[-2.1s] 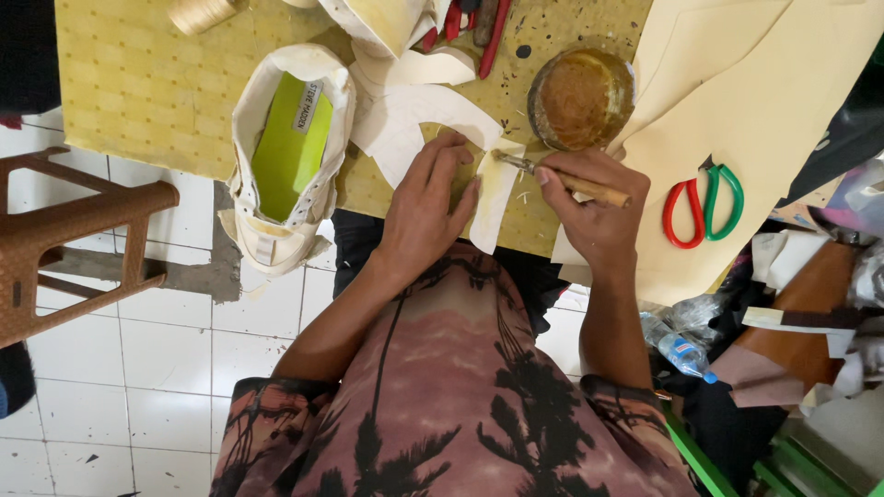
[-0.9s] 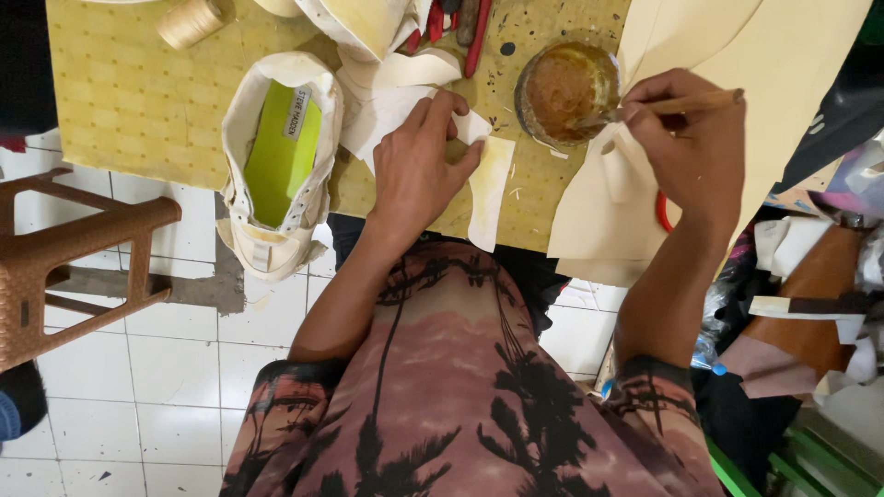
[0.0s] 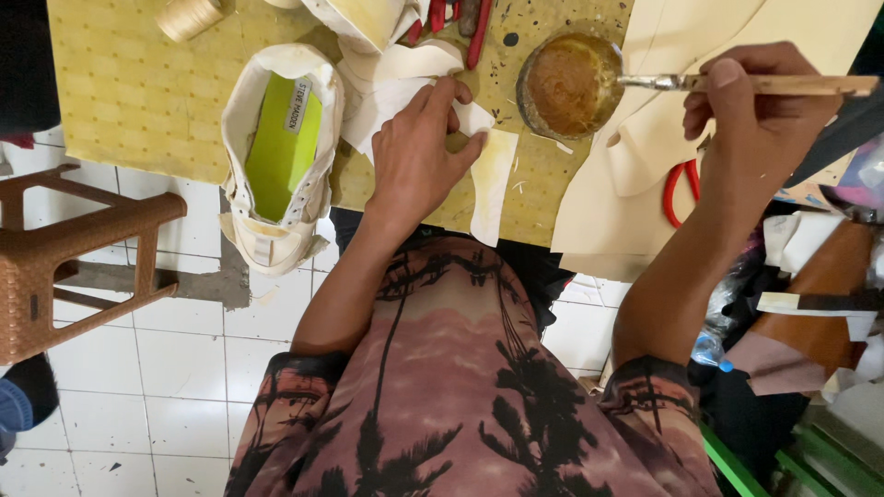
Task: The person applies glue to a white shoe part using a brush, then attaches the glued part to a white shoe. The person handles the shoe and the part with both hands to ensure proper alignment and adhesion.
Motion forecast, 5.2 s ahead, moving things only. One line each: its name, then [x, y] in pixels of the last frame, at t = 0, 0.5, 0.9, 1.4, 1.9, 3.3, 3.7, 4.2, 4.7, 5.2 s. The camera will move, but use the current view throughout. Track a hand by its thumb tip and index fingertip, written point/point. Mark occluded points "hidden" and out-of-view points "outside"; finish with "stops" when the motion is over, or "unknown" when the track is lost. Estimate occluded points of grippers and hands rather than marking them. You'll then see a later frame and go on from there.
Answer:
wooden-handled glue brush: [746, 84] [580, 176] [574, 184] [552, 221] [654, 90] [600, 171] [551, 212] [540, 205] [530, 233] [541, 212]
curved white panel with yellow glue coating: [492, 185] [492, 185] [492, 185] [492, 185] [493, 188] [486, 166] stops
left hand: [480, 136]/[463, 105] [480, 136]/[465, 106] [480, 135]/[465, 108] [481, 136]/[471, 111] [494, 133]/[494, 120] [481, 128]/[502, 45] stops
right hand: [699, 73]/[692, 86] [557, 167]/[557, 168] [549, 175]/[548, 179] [528, 218]/[526, 214] [619, 91]/[621, 87] [576, 163]/[570, 166] [526, 204]/[523, 203] [520, 200]/[516, 199] [504, 224]/[503, 227] [517, 207]/[516, 205]

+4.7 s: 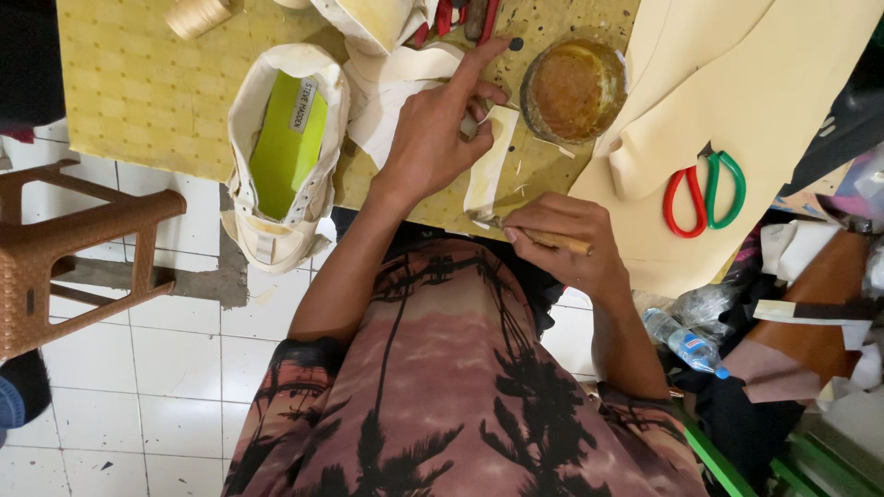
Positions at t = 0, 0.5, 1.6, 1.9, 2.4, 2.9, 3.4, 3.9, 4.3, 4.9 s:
wooden-handled glue brush: [533, 235] [545, 214] [614, 192] [662, 97] [680, 50] [622, 181] [569, 201] [547, 216] [548, 221] [555, 207]
right hand: [508, 226]/[507, 228] [521, 208]/[520, 207] [588, 186]/[590, 184] [632, 106]/[632, 102] [664, 56]/[659, 63] [596, 177]/[591, 177] [540, 197]/[538, 195] [520, 216]/[517, 211] [520, 221]/[516, 222] [525, 207]/[522, 203]

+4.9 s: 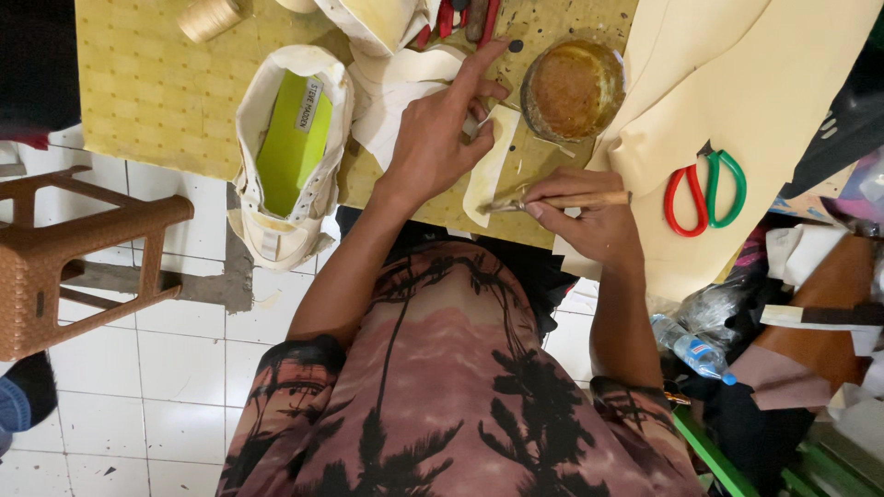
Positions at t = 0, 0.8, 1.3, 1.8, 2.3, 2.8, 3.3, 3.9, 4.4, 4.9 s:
wooden-handled glue brush: [555, 203] [551, 209] [671, 98] [664, 153] [578, 187] [567, 184] [567, 193] [640, 128] [687, 131] [587, 156]
left hand: [484, 130]/[502, 44] [488, 128]/[504, 43] [489, 130]/[504, 45] [488, 132]/[502, 47] [492, 130]/[503, 46] [490, 131]/[504, 47] [489, 131]/[504, 79] [490, 132]/[504, 123] [491, 141]/[504, 120] [490, 142]/[509, 107]
right hand: [525, 203]/[522, 200] [524, 206]/[517, 201] [631, 105]/[625, 104] [637, 139]/[630, 155] [547, 177]/[546, 175] [538, 180]/[536, 174] [533, 190]/[531, 186] [616, 121]/[617, 116] [648, 114]/[647, 117] [560, 143]/[558, 147]

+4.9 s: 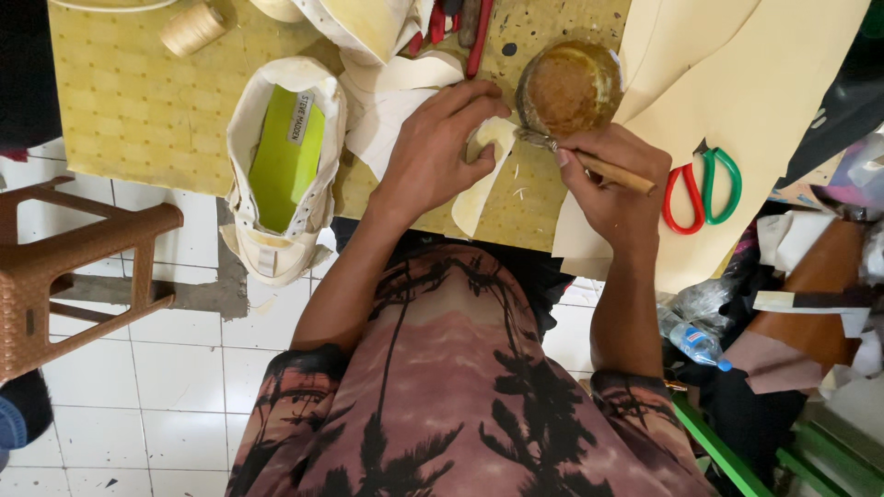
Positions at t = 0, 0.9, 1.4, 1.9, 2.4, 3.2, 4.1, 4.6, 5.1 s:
wooden-handled glue brush: [586, 162] [561, 195] [570, 164] [567, 142] [701, 135] [638, 119] stops
white sneaker with lime insole: [283, 167] [283, 167] [283, 167] [283, 167] [283, 167] [283, 167] [283, 167] [276, 156] [303, 156]
curved cream shoe panel: [362, 21] [362, 21] [362, 21] [362, 21] [362, 21] [362, 21] [439, 76] [416, 177] [375, 196]
curved white panel with yellow glue coating: [482, 177] [483, 174] [485, 173] [485, 178] [489, 176] [493, 157] stops
left hand: [487, 148]/[505, 112] [488, 147]/[509, 90] [489, 148]/[508, 92] [482, 143]/[507, 89] [472, 146]/[519, 77] [426, 222]/[427, 225] [264, 245]/[250, 205] [300, 184]/[292, 178] [228, 169]/[256, 179]
right hand: [558, 148]/[556, 152] [530, 187]/[530, 189] [546, 153]/[543, 156] [541, 129]/[538, 130] [684, 116]/[688, 127] [676, 156]/[783, 112] [465, 60]/[477, 22] [432, 156]/[436, 145] [396, 186]/[401, 167]

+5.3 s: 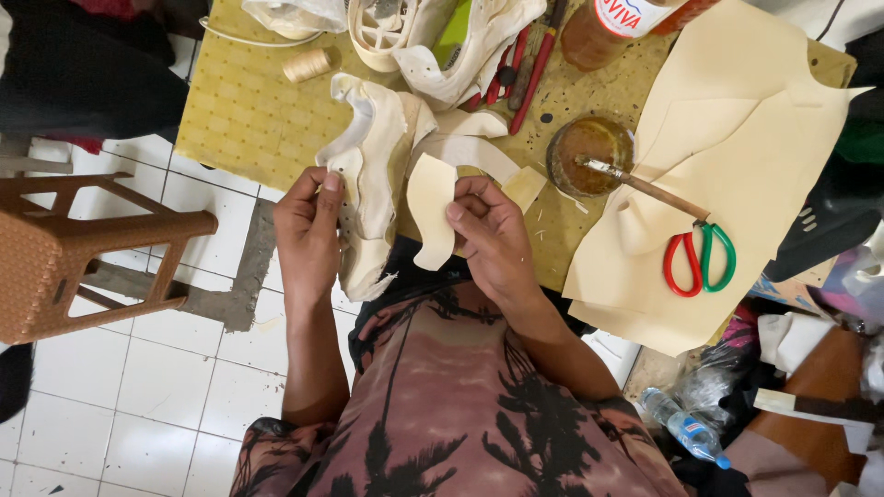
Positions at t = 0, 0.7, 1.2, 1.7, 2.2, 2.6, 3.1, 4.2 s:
white sneaker with lime insole: [370, 182] [398, 197] [433, 214] [554, 321] [625, 298] [623, 282] [630, 297] [664, 313]
curved cream shoe panel: [432, 211] [451, 222] [546, 276] [657, 426] [652, 400] [617, 359] [618, 378] [637, 371]
left hand: [321, 177]/[340, 189] [337, 188]/[353, 169] [371, 198]/[391, 176] [539, 272]/[548, 262] [665, 267]/[662, 269] [649, 262]/[670, 245] [613, 304]/[638, 300] [606, 336]/[609, 315]
right hand: [453, 205]/[456, 192] [461, 220]/[472, 200] [535, 302]/[552, 232] [650, 430]/[665, 420] [636, 399]/[659, 391] [614, 372]/[634, 358] [629, 408]/[635, 395] [638, 370]/[641, 364]

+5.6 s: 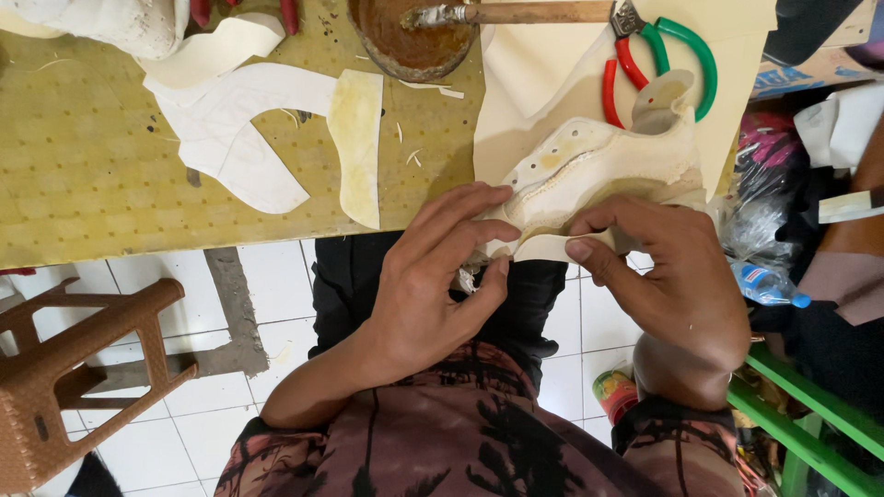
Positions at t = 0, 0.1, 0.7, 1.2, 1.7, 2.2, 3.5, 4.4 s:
white sneaker with lime insole: [601, 177] [599, 177] [597, 178] [596, 176] [597, 175] [598, 176] [597, 184] [589, 191]
curved cream shoe panel: [566, 247] [565, 247] [569, 258] [564, 249] [565, 247] [570, 247] [596, 268] [588, 260]
left hand: [505, 255]/[514, 236] [505, 255]/[514, 235] [502, 254]/[512, 237] [503, 253]/[513, 236] [524, 258]/[514, 238] [524, 248]/[516, 241] [551, 271]/[543, 250] [537, 271]/[536, 275]
right hand: [569, 241]/[575, 248] [570, 241]/[574, 249] [579, 252]/[581, 259] [568, 241]/[572, 255] [563, 243]/[571, 245] [561, 244]/[571, 243] [585, 271]/[589, 267] [605, 269]/[607, 224]

